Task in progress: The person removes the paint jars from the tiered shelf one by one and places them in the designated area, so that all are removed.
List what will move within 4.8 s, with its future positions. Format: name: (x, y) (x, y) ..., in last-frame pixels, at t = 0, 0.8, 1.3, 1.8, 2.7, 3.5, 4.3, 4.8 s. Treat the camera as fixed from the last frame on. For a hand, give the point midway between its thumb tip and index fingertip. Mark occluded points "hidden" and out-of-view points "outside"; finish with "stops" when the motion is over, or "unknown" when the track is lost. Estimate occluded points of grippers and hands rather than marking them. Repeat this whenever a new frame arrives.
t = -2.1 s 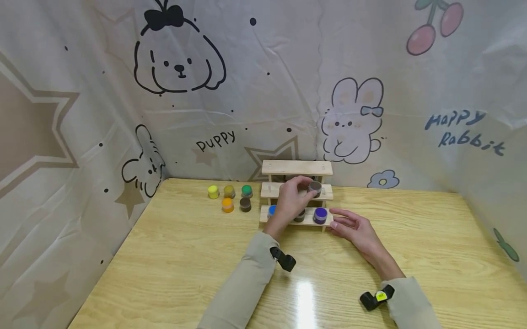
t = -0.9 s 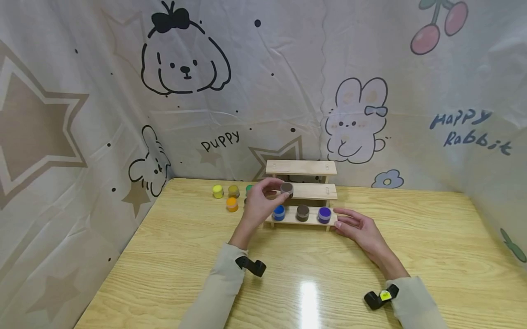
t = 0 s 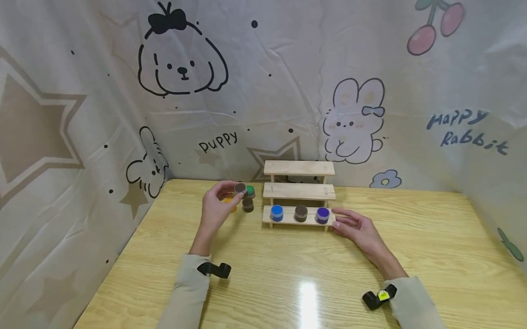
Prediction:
dark gray-brown paint jar: (240, 190) (214, 198) (214, 204) (214, 206) hidden (214, 206) stops
left hand: (240, 190) (215, 197) (214, 202) (213, 201) (233, 190) (259, 199) (277, 209) (272, 207)

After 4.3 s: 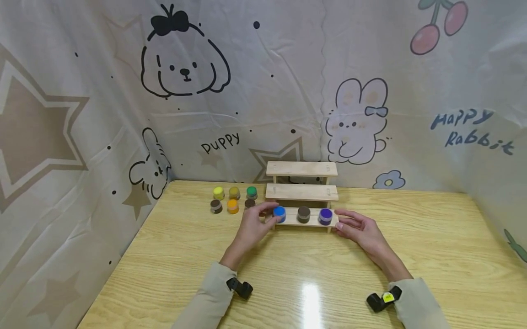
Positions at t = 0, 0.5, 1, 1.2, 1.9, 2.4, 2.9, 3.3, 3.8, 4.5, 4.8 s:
blue paint jar: (279, 214) (274, 213) (258, 215) (254, 216) (248, 221) stops
left hand: (279, 210) (274, 208) (259, 211) (254, 212) (248, 218) (248, 218) (253, 206) (265, 204) (284, 207) (302, 211) (303, 211)

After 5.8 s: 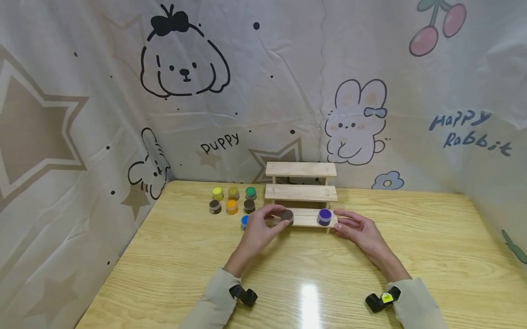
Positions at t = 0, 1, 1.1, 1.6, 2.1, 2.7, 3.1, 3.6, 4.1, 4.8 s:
brown paint jar: (287, 218) (244, 215) (240, 215) (230, 220) stops
left hand: (287, 215) (245, 212) (240, 212) (230, 216) (228, 219) (229, 213) (237, 208) (264, 216) (294, 215) (321, 212)

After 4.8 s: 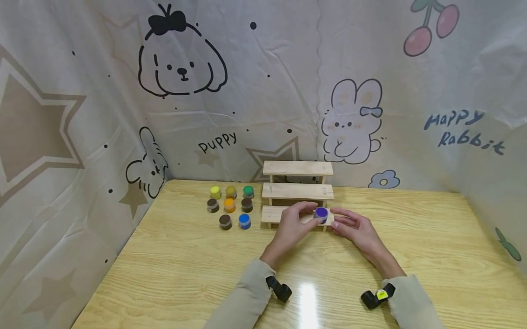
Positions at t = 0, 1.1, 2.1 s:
purple paint jar: (321, 215) (299, 215) (229, 211)
left hand: (317, 211) (298, 211) (231, 207)

